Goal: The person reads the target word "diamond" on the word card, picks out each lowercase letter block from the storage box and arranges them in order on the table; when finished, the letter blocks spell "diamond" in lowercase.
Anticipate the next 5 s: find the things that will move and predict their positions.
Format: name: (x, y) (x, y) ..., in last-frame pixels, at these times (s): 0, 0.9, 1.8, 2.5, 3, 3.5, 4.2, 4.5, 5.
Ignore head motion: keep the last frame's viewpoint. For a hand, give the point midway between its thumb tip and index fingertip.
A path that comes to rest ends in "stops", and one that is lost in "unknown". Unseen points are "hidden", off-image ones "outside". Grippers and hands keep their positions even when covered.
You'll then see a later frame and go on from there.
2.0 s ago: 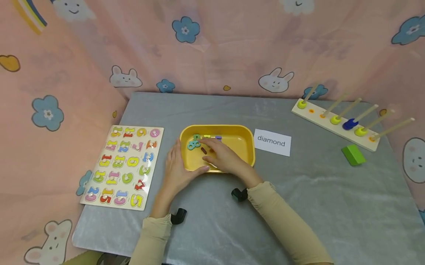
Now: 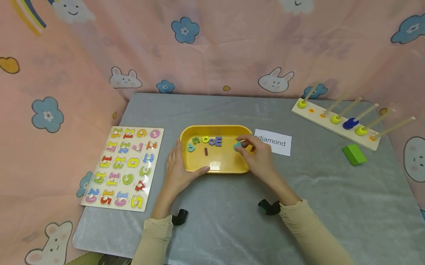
teal letter d: (238, 146) (261, 163) stops
dark red letter i: (206, 152) (206, 152) (206, 152) (206, 152) (206, 151) (210, 152) (248, 154) (271, 154) (270, 162)
right hand: (241, 144) (267, 160) (265, 151) (215, 150) (211, 152) (216, 154) (253, 155) (275, 156) (275, 164)

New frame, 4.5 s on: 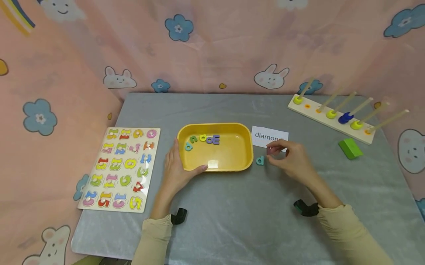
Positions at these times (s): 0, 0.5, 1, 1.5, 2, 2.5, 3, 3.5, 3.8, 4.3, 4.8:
dark red letter i: (268, 151) (268, 159) (267, 159) (269, 154) (268, 155) (266, 160) stops
yellow letter a: (203, 138) (203, 138) (203, 138) (203, 138) (203, 138) (203, 138) (203, 138) (203, 138) (203, 138) (201, 139) (208, 151)
right hand: (272, 153) (273, 160) (271, 161) (273, 158) (274, 156) (271, 160) (242, 150) (215, 150) (212, 149) (207, 149) (216, 154)

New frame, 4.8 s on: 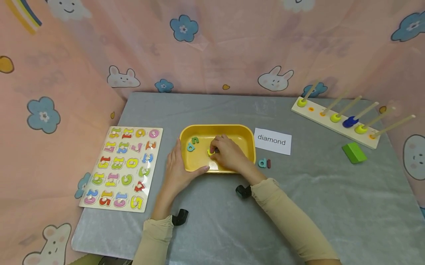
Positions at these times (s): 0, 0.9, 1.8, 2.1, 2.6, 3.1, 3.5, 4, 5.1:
yellow letter a: (211, 152) (268, 150) (276, 163) stops
right hand: (218, 155) (272, 147) (283, 161) (283, 161) (282, 158) (250, 153) (226, 152) (220, 150) (223, 149)

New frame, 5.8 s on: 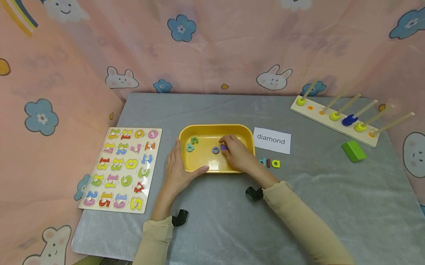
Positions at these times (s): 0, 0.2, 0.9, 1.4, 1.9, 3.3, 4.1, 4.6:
purple letter m: (224, 147) (225, 147) (272, 148) (294, 160) (286, 164) stops
right hand: (226, 146) (229, 146) (274, 148) (295, 158) (293, 160) (293, 162) (252, 149) (226, 152)

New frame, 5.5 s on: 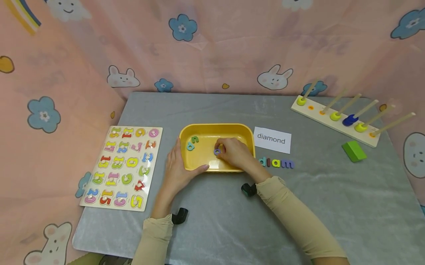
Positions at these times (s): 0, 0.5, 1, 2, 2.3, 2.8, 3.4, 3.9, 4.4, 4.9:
purple letter o: (217, 152) (225, 150) (260, 148) (301, 163) stops
right hand: (222, 152) (229, 150) (264, 149) (304, 162) (302, 163) (304, 165) (276, 150) (220, 153) (203, 150) (200, 149)

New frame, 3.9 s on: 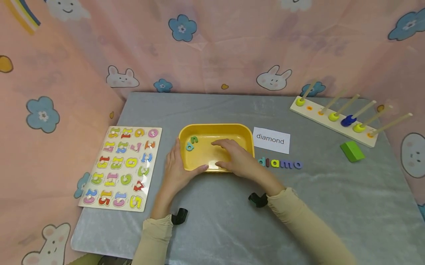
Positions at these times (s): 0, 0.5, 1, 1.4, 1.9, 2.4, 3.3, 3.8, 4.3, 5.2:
green letter n: (194, 139) (194, 139) (193, 140) (201, 147) (202, 148) (213, 147) (309, 159) (307, 165) stops
right hand: (220, 154) (203, 151) (200, 150) (207, 150) (208, 151) (218, 148) (314, 157) (314, 162) (313, 161) (257, 157)

